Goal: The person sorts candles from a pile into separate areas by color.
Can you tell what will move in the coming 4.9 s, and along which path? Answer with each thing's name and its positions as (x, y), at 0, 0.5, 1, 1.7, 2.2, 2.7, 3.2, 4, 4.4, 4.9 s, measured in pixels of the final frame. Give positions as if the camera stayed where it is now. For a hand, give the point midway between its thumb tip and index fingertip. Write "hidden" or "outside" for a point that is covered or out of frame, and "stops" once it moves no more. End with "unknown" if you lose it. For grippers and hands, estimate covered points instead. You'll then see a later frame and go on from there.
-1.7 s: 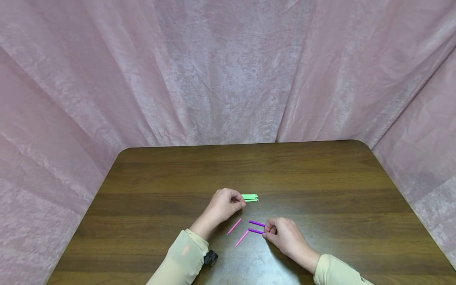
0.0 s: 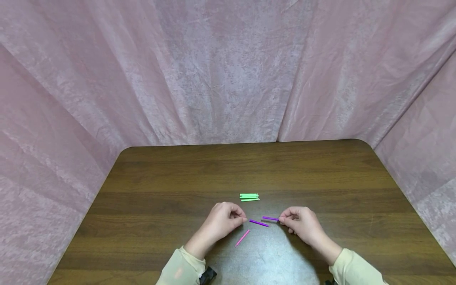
purple candle: (271, 219) (272, 214) (273, 210) (273, 208) (274, 207) (274, 208) (276, 212) stops
right hand: (278, 219) (278, 213) (278, 210) (279, 207) (279, 206) (279, 206) (279, 206) (281, 211) (280, 214) (280, 215)

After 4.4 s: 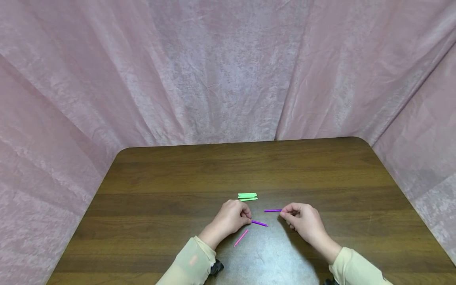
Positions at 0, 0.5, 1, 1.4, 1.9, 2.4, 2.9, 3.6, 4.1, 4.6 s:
purple candle: (258, 223) (258, 223) (260, 221) (263, 219) (271, 217) (276, 215) stops
left hand: (248, 219) (248, 220) (248, 219) (254, 217) (261, 216) (266, 214) stops
right hand: (279, 214) (279, 215) (278, 217) (276, 222) (275, 231) (275, 234) (273, 238) stops

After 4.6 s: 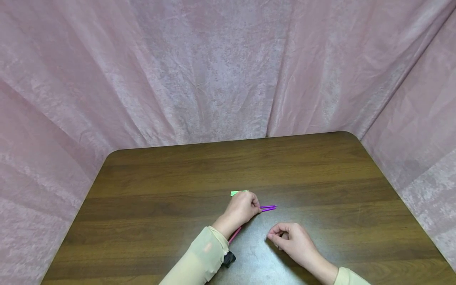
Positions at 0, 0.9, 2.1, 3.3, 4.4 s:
pink candle: (235, 235) (235, 235) (234, 234) (231, 233) (234, 221)
left hand: (257, 209) (244, 217) (219, 225) stops
right hand: (266, 236) (259, 232) (238, 227) (236, 231) (239, 221)

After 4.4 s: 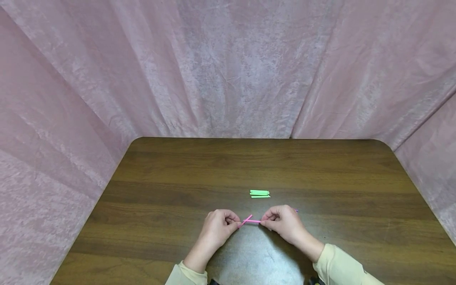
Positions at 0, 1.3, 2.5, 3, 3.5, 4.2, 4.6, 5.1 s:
pink candle: (254, 221) (245, 209) stops
right hand: (260, 221) (250, 210) (245, 208) (245, 208) (245, 208) (256, 210) (264, 214) (275, 217)

